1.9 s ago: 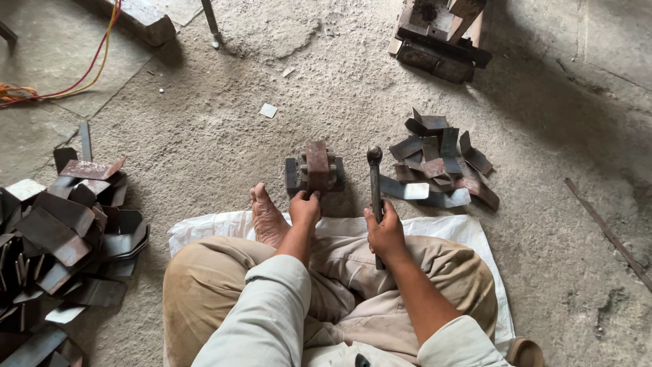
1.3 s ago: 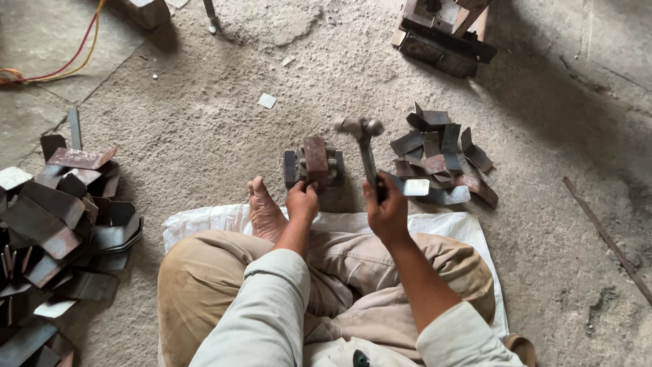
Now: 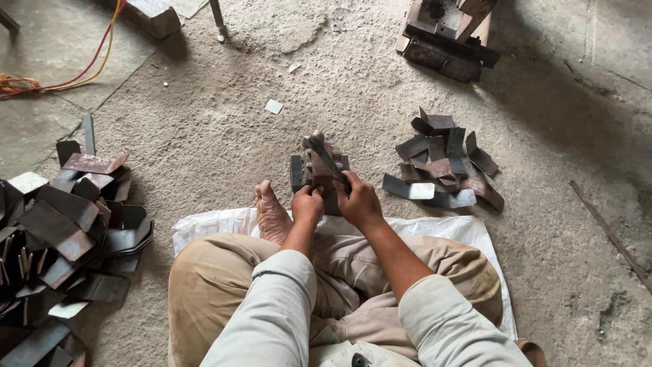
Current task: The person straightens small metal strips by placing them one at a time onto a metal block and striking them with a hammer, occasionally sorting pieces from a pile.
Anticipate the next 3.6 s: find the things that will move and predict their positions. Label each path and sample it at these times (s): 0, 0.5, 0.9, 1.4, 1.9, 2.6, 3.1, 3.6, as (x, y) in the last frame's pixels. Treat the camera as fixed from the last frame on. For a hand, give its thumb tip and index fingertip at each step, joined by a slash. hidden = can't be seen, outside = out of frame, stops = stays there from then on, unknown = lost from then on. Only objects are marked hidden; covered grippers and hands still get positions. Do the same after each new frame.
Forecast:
metal-handled hammer: (331, 166) (371, 208) (348, 221) (369, 231) (371, 219) (366, 226) (365, 227) (371, 191)
rusty reddish bent metal strip: (321, 168) (331, 161) (479, 160) stops
blue-gray bent metal strip: (56, 230) hidden hidden hidden (46, 229) (178, 184) (331, 163) (321, 153)
left hand: (319, 187)/(317, 188) (326, 168)/(325, 169) (391, 159)/(380, 162) (205, 186)/(191, 180) (104, 249)/(81, 239) (183, 179)/(183, 170) (302, 160)/(300, 154) (297, 153)/(290, 157)
right hand: (335, 181)/(342, 173) (363, 213)/(362, 219) (340, 220)/(343, 229) (359, 229)/(366, 237) (366, 215)/(364, 220) (360, 226)/(364, 234) (360, 221)/(359, 226) (363, 209)/(361, 217)

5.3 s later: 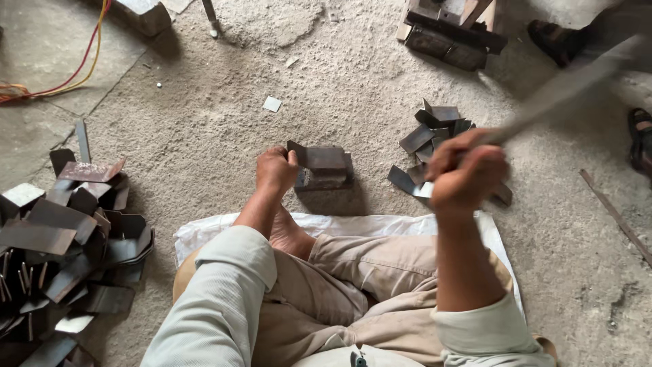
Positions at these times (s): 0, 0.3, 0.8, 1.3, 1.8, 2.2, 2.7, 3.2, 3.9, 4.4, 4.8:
metal-handled hammer: (540, 107) (354, 172) (497, 156) (523, 133) (366, 161) (382, 178) (353, 215) (375, 226) (373, 224) (368, 221) (387, 177)
blue-gray bent metal strip: (315, 157) (315, 156) (317, 156) (317, 155) (316, 157) (311, 151) (456, 149) stops
dark gray bent metal strip: (37, 238) (37, 238) (37, 238) (37, 238) (37, 238) (37, 238) (37, 238) (37, 238) (52, 227) (329, 156) (328, 153)
left hand: (293, 153)/(288, 158) (292, 151)/(285, 153) (290, 151)/(285, 154) (289, 149)/(283, 154) (286, 150)/(281, 155) (273, 148)/(277, 158) (356, 188)/(355, 181) (212, 206)/(201, 203) (86, 219)/(87, 215) (307, 153)/(308, 147) (302, 149)/(294, 152)
right hand: (490, 157)/(457, 154) (358, 190)/(360, 196) (427, 180)/(414, 175) (444, 172)/(434, 172) (367, 187)/(371, 193) (376, 197)/(379, 210) (346, 229)/(358, 241) (369, 227)/(384, 236) (371, 222)/(375, 233) (362, 220)/(368, 231) (377, 205)/(379, 216)

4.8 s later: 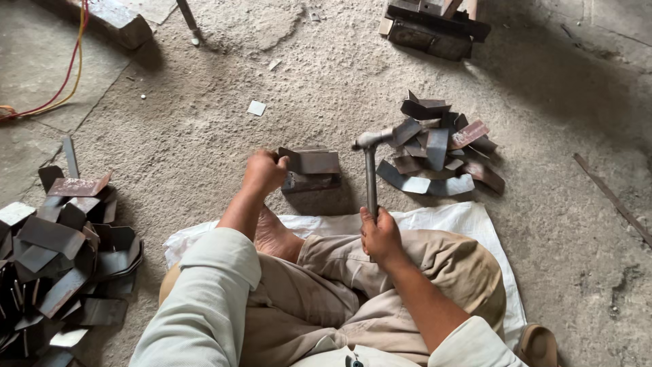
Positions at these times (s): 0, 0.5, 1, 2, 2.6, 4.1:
metal-handled hammer: (371, 181) (570, 250) (370, 133) (345, 170) (367, 166) (370, 184)
left hand: (286, 158)/(279, 161) (283, 156)/(279, 161) (281, 154)/(279, 161) (279, 153)/(273, 158) (278, 153)/(270, 157) (271, 151)/(273, 163)
right hand: (362, 210)/(366, 221) (513, 245)/(495, 205) (365, 170)/(364, 182) (344, 190)/(347, 198) (361, 189)/(362, 192) (370, 206)/(370, 221)

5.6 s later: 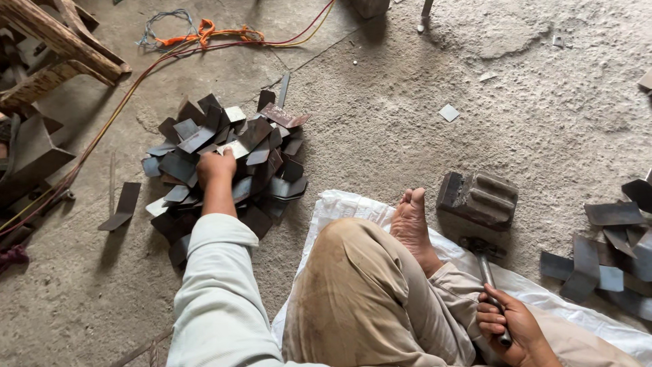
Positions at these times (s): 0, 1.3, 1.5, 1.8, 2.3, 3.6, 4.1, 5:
metal-handled hammer: (489, 283) (568, 248) outside (643, 284) outside outside outside (511, 230)
gray-brown bent metal strip: (242, 142) (478, 187) (477, 187) (477, 188) (474, 188) (468, 184) (465, 182) (460, 180)
left hand: (230, 148)/(216, 159) (452, 169)/(441, 170) (451, 170)/(441, 173) (452, 171)/(440, 175) (450, 174)/(439, 175) (447, 169)/(436, 170) stops
right hand: (491, 286)/(487, 298) (538, 287)/(532, 294) outside (545, 270)/(546, 263) outside outside outside (516, 253)/(523, 255)

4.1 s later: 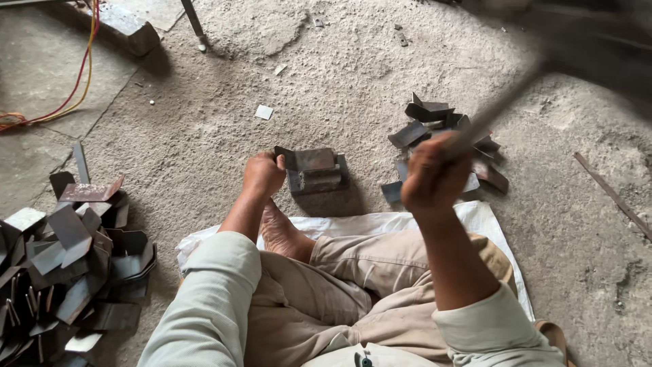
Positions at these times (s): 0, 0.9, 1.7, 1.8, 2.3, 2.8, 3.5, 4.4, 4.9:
metal-handled hammer: (504, 102) (348, 179) (364, 159) (373, 180) (348, 230) (366, 232) (366, 234) (381, 190) (503, 207)
gray-brown bent metal strip: (305, 159) (300, 159) (294, 161) (300, 161) (424, 138) stops
dark gray bent metal strip: hidden hidden hidden hidden hidden hidden (74, 230) (311, 162) (313, 161)
left hand: (282, 156)/(274, 161) (281, 157)/(273, 162) (272, 158)/(270, 167) (274, 157)/(275, 168) (360, 204)/(364, 193) (194, 212)/(185, 212) (89, 224)/(97, 232) (289, 162)/(281, 166) (292, 160)/(286, 167)
right hand: (422, 156)/(425, 157) (360, 195)/(366, 193) (364, 199)/(367, 207) (372, 215)/(375, 227) (347, 244)/(355, 253) (367, 238)/(372, 245) (366, 237)/(369, 247) (375, 226)/(376, 235) (406, 205)/(406, 195)

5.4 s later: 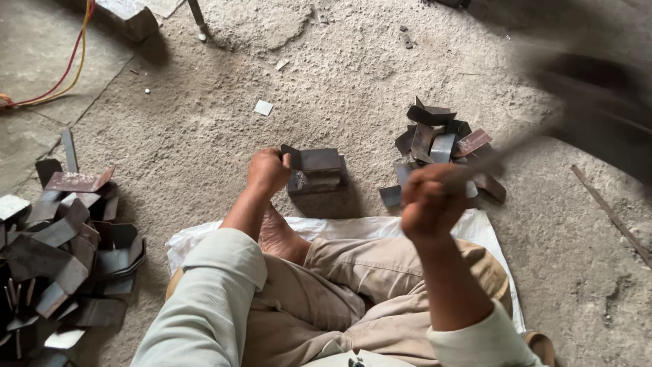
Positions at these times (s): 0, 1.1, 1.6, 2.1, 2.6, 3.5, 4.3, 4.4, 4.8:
metal-handled hammer: (504, 153) (358, 153) (356, 174) (350, 180) (360, 222) (362, 222) (341, 234) (335, 234) (346, 231)
dark gray bent metal strip: (311, 159) (309, 159) (307, 157) (302, 158) (340, 132) hidden hidden hidden hidden
gray bent metal strip: hidden hidden hidden hidden hidden (85, 261) (116, 226) (172, 198) (313, 157)
left hand: (289, 156)/(283, 163) (285, 156)/(276, 159) (283, 156)/(275, 160) (279, 156)/(272, 161) (307, 155)/(312, 172) (152, 241)/(140, 239) (104, 223)/(108, 218) (160, 194)/(167, 182) (296, 151)/(288, 149)
right hand: (422, 190)/(418, 185) (365, 191)/(369, 197) (361, 199)/(368, 206) (357, 200)/(366, 205) (358, 232)/(361, 249) (359, 220)/(356, 231) (332, 223)/(331, 231) (328, 224)/(327, 232) (340, 225)/(341, 230)

